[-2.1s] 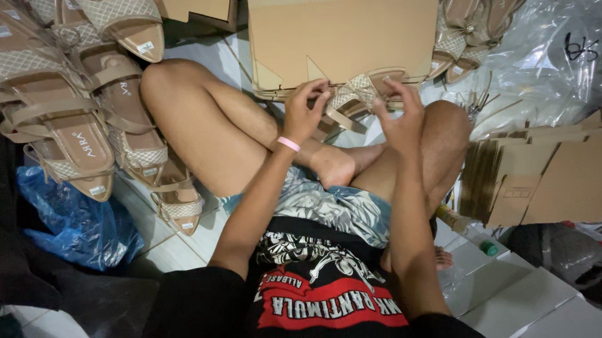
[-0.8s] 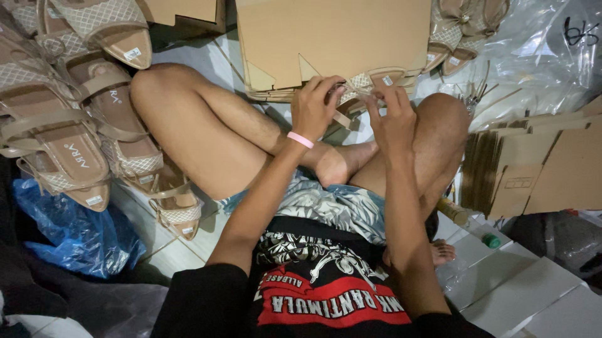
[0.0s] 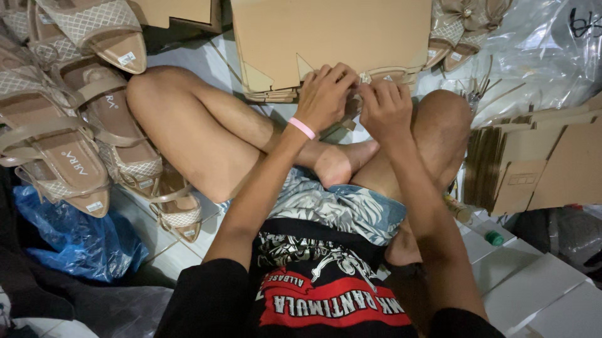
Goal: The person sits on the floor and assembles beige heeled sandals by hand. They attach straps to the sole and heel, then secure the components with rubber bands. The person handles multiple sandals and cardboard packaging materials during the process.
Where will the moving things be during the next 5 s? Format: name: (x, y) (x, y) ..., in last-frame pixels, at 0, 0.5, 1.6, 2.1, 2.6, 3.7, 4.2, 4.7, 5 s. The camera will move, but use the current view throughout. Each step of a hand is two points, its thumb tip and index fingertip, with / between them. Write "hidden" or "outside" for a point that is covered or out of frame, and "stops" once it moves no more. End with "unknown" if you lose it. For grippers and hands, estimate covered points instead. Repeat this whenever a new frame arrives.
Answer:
beige woven-strap sandal: (358, 89) (358, 94) (361, 96) (359, 98) (357, 99) (339, 83) (318, 96) (253, 100) (192, 130)
left hand: (346, 92)/(354, 82) (347, 93)/(347, 75) (343, 84)/(343, 70) (339, 117)/(334, 98) (337, 119)/(329, 107) (309, 110)/(304, 104) (293, 113)/(287, 111) (267, 129)/(245, 117) (227, 147)/(188, 139)
right hand: (365, 94)/(362, 88) (365, 104)/(373, 91) (381, 93)/(386, 86) (383, 92)/(386, 88) (376, 90)/(382, 89) (378, 69)/(365, 62) (359, 75)/(351, 58) (285, 97)/(280, 69) (243, 115)/(234, 91)

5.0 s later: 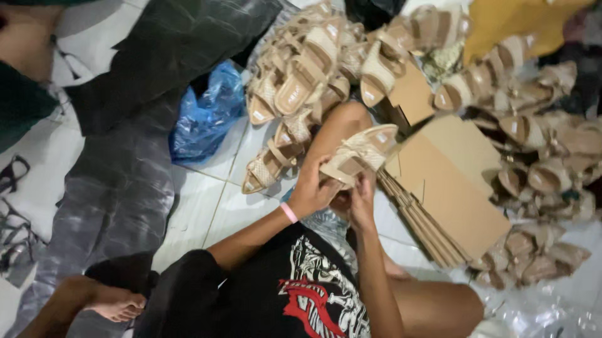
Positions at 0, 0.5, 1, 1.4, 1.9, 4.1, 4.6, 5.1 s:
beige woven-strap sandal: (356, 158) (323, 156) (323, 134) (295, 136) (295, 92) stops
left hand: (336, 182)/(328, 155) (303, 164)/(307, 130) (269, 115)/(278, 94) (275, 125)/(271, 102) (342, 101)/(337, 78) unknown
right hand: (349, 178)/(356, 163) (373, 173)/(375, 144) (368, 167)/(366, 163) (287, 185)/(286, 172) (316, 182)/(312, 171) (391, 207)/(399, 205) (394, 214)/(404, 209) (465, 310)/(472, 310)

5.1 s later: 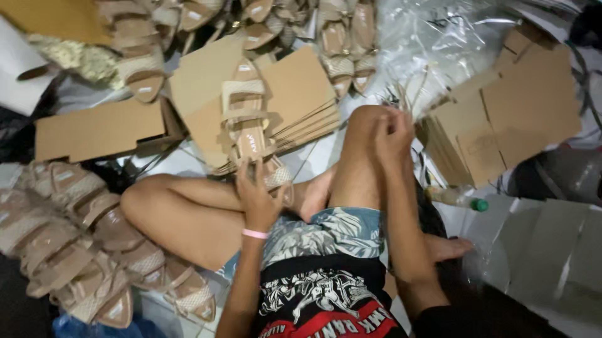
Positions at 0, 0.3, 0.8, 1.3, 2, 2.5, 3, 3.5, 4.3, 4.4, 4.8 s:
thin beige strap: hidden hidden hidden (277, 162) (308, 170) (316, 160) (388, 110) (353, 123) (297, 144) (286, 156) (284, 156)
left hand: (279, 181)/(254, 157) (289, 180)/(263, 156) (278, 173)/(267, 166) (288, 176)/(293, 168) (297, 218)/(295, 215) (279, 208)/(276, 203) (225, 182)/(223, 178) (269, 192)/(268, 186) (267, 175)/(267, 168) (276, 171)/(283, 165) (281, 174)/(287, 168)
right hand: (381, 116)/(383, 109) (408, 102)/(414, 99) (398, 82)/(402, 71) (284, 162)/(276, 157) (324, 134)/(326, 120) (354, 122)/(356, 113) (382, 117)/(388, 111) (327, 159)/(329, 153) (303, 142)/(302, 144) (290, 157)/(289, 157) (289, 158)/(288, 158)

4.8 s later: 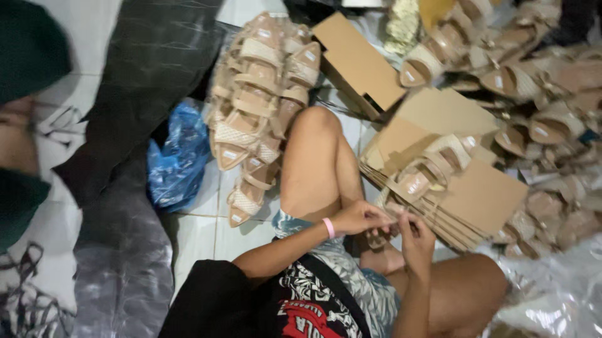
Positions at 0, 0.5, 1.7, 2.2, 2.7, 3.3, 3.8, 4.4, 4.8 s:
beige woven-strap sandal: (437, 164) (437, 164) (437, 164) (437, 164) (437, 164) (437, 164) (439, 172) (442, 170) (403, 204)
thin beige strap: (403, 214) (424, 242) (406, 230) (397, 199) (400, 212) (412, 186) (482, 220) (482, 231) (489, 245)
left hand: (388, 221)/(393, 223) (366, 244)/(368, 243) (339, 225)/(341, 220) (338, 174)/(347, 172) (382, 192)/(410, 194) (423, 134)/(439, 141) (424, 196)/(427, 193) (455, 179)/(451, 183) (414, 223)/(414, 216)
right hand: (403, 219)/(400, 217) (478, 241)/(472, 236) (472, 238)/(465, 234) (453, 241)/(446, 241) (407, 231)/(411, 223) (390, 239)/(384, 236) (472, 266)/(472, 253) (475, 262)/(472, 255) (444, 254)/(450, 254)

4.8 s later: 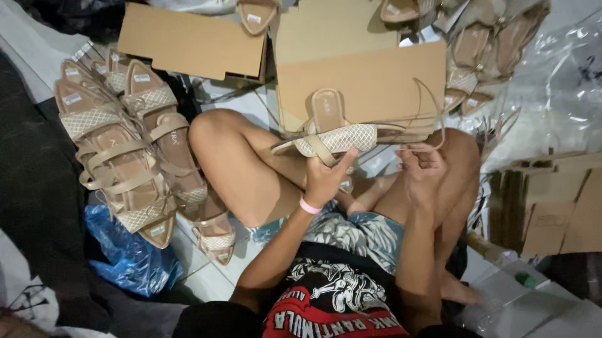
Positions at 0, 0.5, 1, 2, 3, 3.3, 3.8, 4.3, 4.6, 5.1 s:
beige woven-strap sandal: (337, 141) (334, 166) (329, 175) (339, 173) stops
thin beige strap: (438, 113) (409, 160) (405, 163) (410, 160) (400, 169) (400, 168) (398, 158) stops
left hand: (355, 152)/(353, 144) (344, 177)/(343, 169) (348, 179)/(347, 171) (358, 180)/(356, 170) (352, 182)/(354, 176) (358, 182)/(354, 173) (360, 180)/(359, 175) (365, 185)/(362, 181) (360, 185)/(357, 183) (358, 183)/(358, 180)
right hand: (407, 148)/(411, 144) (363, 164)/(368, 159) (365, 175)/(369, 169) (368, 170)/(373, 166) (365, 179)/(369, 176) (368, 178)/(372, 175) (368, 180)/(372, 173) (373, 180)/(376, 175) (372, 182)/(376, 177) (372, 178)/(379, 171)

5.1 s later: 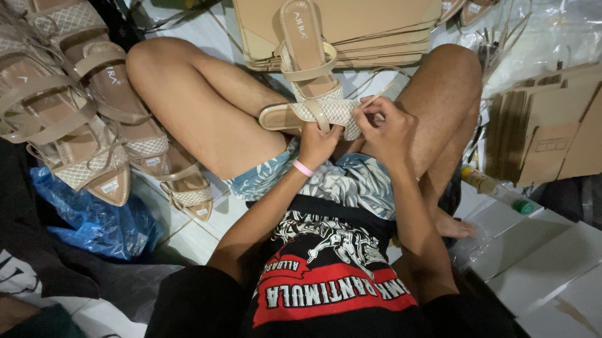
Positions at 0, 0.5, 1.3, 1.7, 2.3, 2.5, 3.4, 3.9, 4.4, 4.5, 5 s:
thin beige strap: (388, 83) (387, 82) (386, 79) (385, 78) (381, 79) (381, 78) (377, 76) (380, 69) (382, 66) stops
left hand: (342, 121)/(342, 117) (347, 122)/(343, 114) (344, 129)/(344, 123) (346, 128)/(347, 123) (347, 128)/(347, 120) (346, 127)/(349, 121) (345, 127)/(348, 119) (344, 114)/(350, 111) (347, 105)/(349, 103) (347, 105)/(350, 103) (349, 101)/(350, 99)
right hand: (356, 109)/(364, 101) (356, 109)/(365, 99) (358, 114)/(366, 97) (361, 109)/(372, 92) (362, 111)/(370, 94) (361, 112)/(369, 97) (356, 112)/(366, 93) (358, 121)/(358, 114) (360, 113)/(360, 100) stops

